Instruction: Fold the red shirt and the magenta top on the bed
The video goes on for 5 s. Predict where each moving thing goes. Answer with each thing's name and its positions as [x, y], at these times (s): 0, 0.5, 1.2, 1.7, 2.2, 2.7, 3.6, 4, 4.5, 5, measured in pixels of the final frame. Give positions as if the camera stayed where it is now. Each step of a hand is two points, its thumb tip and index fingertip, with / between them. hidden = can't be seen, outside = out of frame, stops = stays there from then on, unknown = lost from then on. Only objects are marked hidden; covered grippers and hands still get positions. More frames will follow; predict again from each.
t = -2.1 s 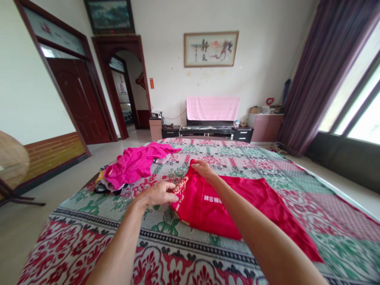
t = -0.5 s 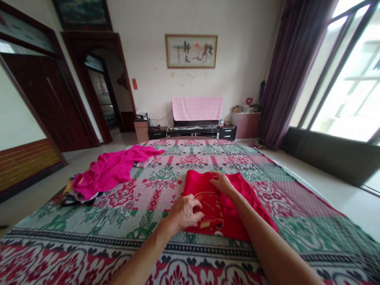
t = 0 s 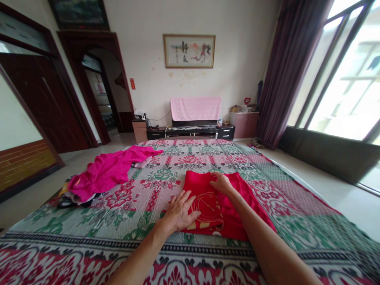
red shirt: [221, 205] [221, 204] [220, 205] [222, 204] [222, 204] [222, 204] [221, 202] [212, 199] [204, 199] [202, 202]
left hand: [198, 211]/[195, 195] [199, 213]/[195, 196] [184, 200]/[180, 203] [185, 206]/[181, 203] [185, 206]/[181, 203] [239, 218]/[241, 218] [266, 227]/[263, 230] [237, 204]/[240, 203] [192, 210]/[193, 215] [188, 224]/[182, 232]
right hand: [213, 182]/[210, 175] [215, 175]/[214, 171] [211, 179]/[208, 176] [201, 201]/[198, 196] [210, 195]/[206, 189] [246, 180]/[244, 180] [238, 176]/[238, 177] [232, 168]/[233, 172] [203, 162]/[204, 164] [194, 167]/[192, 168]

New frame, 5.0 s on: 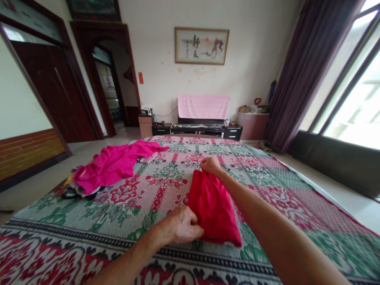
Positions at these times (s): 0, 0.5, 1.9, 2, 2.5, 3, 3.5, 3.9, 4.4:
red shirt: [213, 206] [211, 206] [198, 205] [194, 202] [187, 199] [188, 199] [187, 198] [185, 190] [183, 191]
left hand: [198, 229]/[190, 237] [196, 235]/[183, 244] [177, 200]/[172, 200] [169, 193]/[166, 193] [157, 185]/[153, 190] [158, 194]/[153, 195] [158, 192]/[157, 189] [155, 180]/[152, 174] [155, 186]/[154, 174]
right hand: [203, 167]/[201, 167] [202, 166]/[200, 166] [217, 180]/[216, 182] [216, 181]/[215, 184] [212, 178]/[215, 184] [208, 179]/[208, 175] [206, 177]/[205, 178] [205, 174]/[204, 175] [207, 177]/[205, 173]

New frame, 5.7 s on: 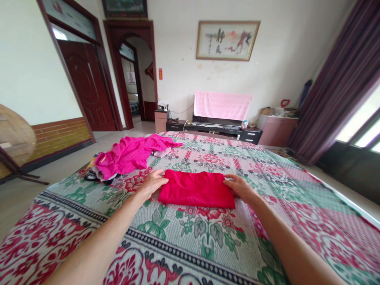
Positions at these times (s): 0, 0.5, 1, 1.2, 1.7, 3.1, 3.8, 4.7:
red shirt: [197, 189] [197, 189] [196, 190] [196, 190] [196, 189] [303, 211] [340, 222] [350, 226]
left hand: [168, 180]/[166, 172] [168, 182]/[166, 183] [166, 183]/[162, 187] [166, 183]/[162, 186] [169, 183]/[163, 187] [272, 195]/[263, 195] [296, 213]/[286, 200] [207, 224]/[216, 226]
right hand: [221, 180]/[222, 178] [221, 181]/[223, 186] [221, 184]/[224, 190] [220, 185]/[223, 189] [220, 184]/[223, 189] [346, 213]/[342, 213] outside [248, 210]/[240, 203]

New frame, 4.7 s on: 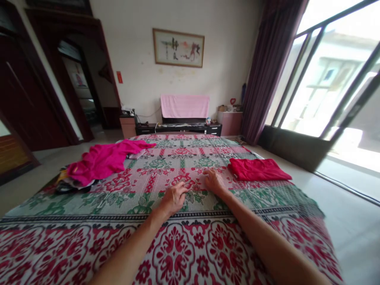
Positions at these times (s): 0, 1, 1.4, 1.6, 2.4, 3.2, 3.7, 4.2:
left hand: [183, 193]/[189, 193] [184, 195]/[190, 195] [184, 195]/[190, 194] [184, 195]/[190, 193] [185, 197]/[190, 193] [186, 196]/[189, 194] [181, 188]/[185, 183] [161, 177]/[164, 173]
right hand: [208, 177]/[204, 175] [207, 180]/[202, 181] [207, 180]/[202, 180] [207, 180]/[202, 181] [206, 180]/[202, 181] [206, 180]/[204, 179] [190, 174]/[189, 174] [191, 173]/[188, 174]

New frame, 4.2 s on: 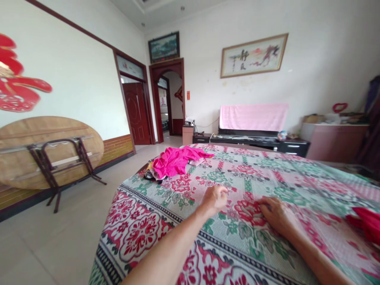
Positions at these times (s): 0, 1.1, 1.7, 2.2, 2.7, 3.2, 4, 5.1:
magenta top: [177, 161] [214, 188] [217, 195] [217, 195] [243, 199] [245, 196] [248, 198] [244, 198]
left hand: [222, 194]/[226, 191] [243, 194]/[235, 201] [188, 181]/[184, 174] [188, 180]/[187, 174] [217, 196]/[221, 195] [200, 188]/[210, 183] [219, 193]/[220, 198] [205, 185]/[208, 186]
right hand: [263, 204]/[258, 204] [271, 200]/[264, 198] [253, 198]/[253, 207] [249, 208]/[241, 196] [291, 198]/[290, 192] [242, 205]/[238, 200] [250, 202]/[250, 207] [261, 205]/[259, 204]

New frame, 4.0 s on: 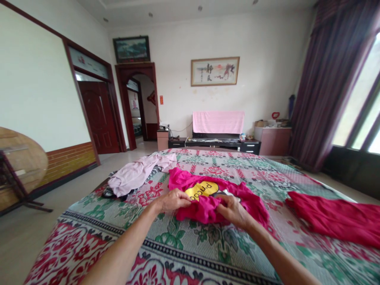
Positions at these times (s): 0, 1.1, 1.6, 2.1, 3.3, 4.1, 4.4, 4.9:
magenta top: [215, 199] [213, 200] [214, 214] [205, 198] [204, 187] [211, 183] [208, 188] [211, 188]
left hand: [188, 199]/[190, 205] [176, 193]/[179, 193] unknown
right hand: [217, 204]/[217, 209] [227, 204]/[226, 203] [241, 213]/[244, 217] [254, 182]/[251, 179] [256, 189]/[262, 184] [266, 191]/[263, 186] [264, 189]/[266, 185] [237, 199]/[237, 202]

